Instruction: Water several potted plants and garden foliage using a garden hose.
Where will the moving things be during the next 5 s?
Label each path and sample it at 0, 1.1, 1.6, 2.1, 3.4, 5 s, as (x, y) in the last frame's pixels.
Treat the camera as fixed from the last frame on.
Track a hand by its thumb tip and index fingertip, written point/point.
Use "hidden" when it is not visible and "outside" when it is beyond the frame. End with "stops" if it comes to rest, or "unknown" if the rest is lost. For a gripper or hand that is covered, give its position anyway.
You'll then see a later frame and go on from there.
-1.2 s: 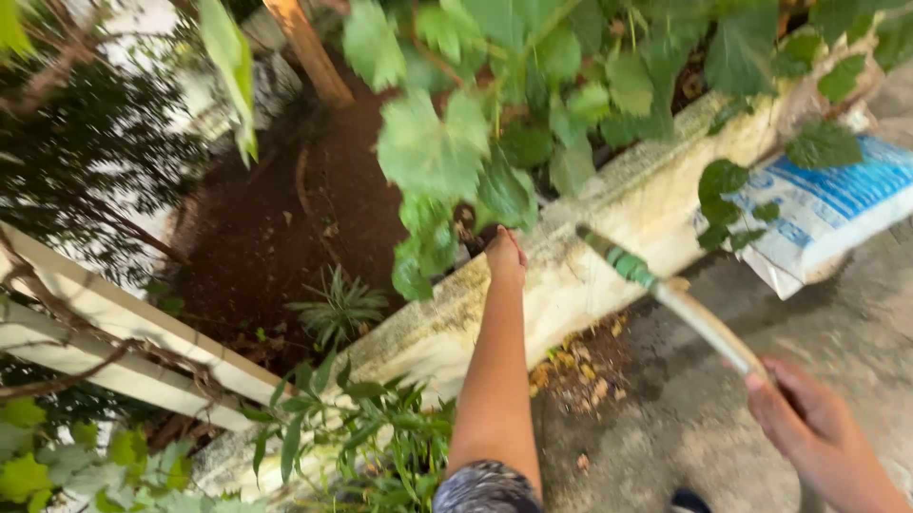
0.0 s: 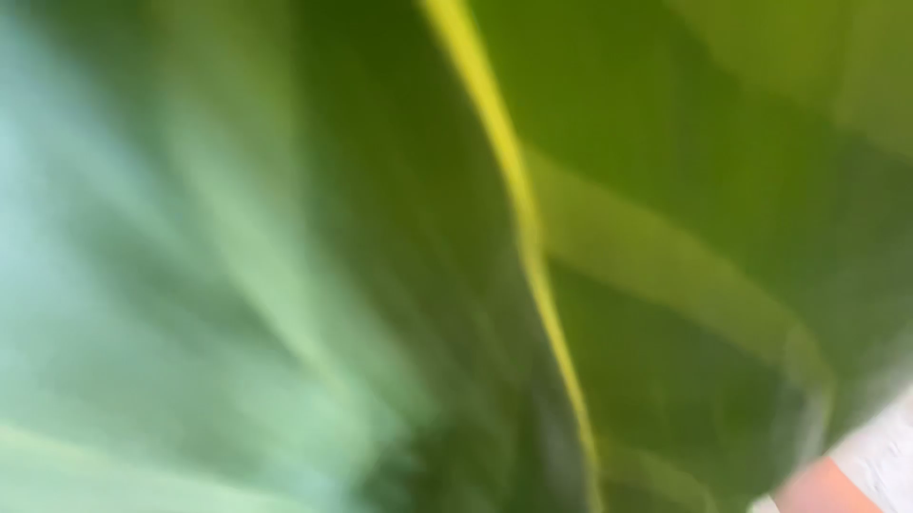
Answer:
garden hose with green nozzle: hidden (762, 272) (776, 263) (792, 243) (817, 234) hidden
left hand: (547, 250)/(551, 268) (625, 245)/(609, 225) (623, 244)/(617, 223) (615, 253)/(611, 233) (595, 268)/(589, 249) (587, 256)/(579, 236)
right hand: (729, 327)/(722, 321) (776, 175)/(764, 175) (803, 152)/(789, 155) (842, 116)/(824, 120) (884, 112)/(857, 137) unknown

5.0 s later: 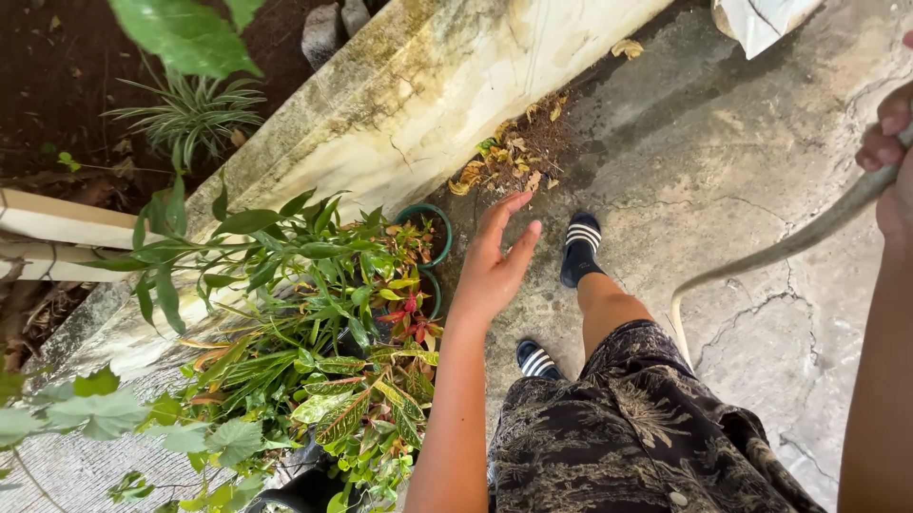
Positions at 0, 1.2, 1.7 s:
left hand: (537, 225)/(528, 194) (510, 253)/(499, 219) (444, 307)/(430, 277)

